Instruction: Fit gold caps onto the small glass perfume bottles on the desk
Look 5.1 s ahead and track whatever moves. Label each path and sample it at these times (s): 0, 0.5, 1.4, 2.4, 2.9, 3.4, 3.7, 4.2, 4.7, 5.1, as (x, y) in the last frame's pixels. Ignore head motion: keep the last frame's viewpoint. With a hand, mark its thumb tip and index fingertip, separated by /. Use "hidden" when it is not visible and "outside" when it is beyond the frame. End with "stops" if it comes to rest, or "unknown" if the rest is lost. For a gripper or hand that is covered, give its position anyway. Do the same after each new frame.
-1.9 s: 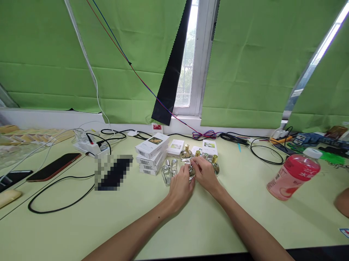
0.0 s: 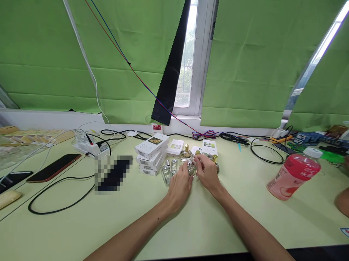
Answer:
right hand: (197, 158)/(193, 160) (195, 159)/(192, 162) (189, 163)/(187, 164) (189, 164)/(187, 160) (188, 163)/(188, 163) (188, 163)/(189, 164) (187, 163)/(189, 163) (188, 164)/(189, 164) (195, 160)/(193, 160) (195, 165)/(190, 159)

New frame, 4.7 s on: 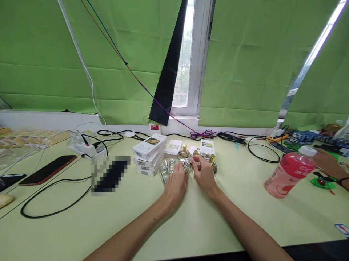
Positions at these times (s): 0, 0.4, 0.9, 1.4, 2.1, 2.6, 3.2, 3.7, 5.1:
left hand: (184, 175)/(185, 165) (183, 174)/(184, 165) (182, 174)/(183, 166) (186, 173)/(183, 170) (183, 174)/(182, 173) (184, 174)/(183, 173) (186, 173)/(185, 172) (188, 174)/(187, 171) (189, 174)/(190, 172)
right hand: (192, 160)/(191, 160) (193, 166)/(188, 160) (192, 172)/(185, 158) (192, 173)/(184, 163) (193, 175)/(189, 172) (194, 178)/(191, 173) (192, 168)/(191, 162) (194, 160)/(193, 154) (189, 165)/(186, 161)

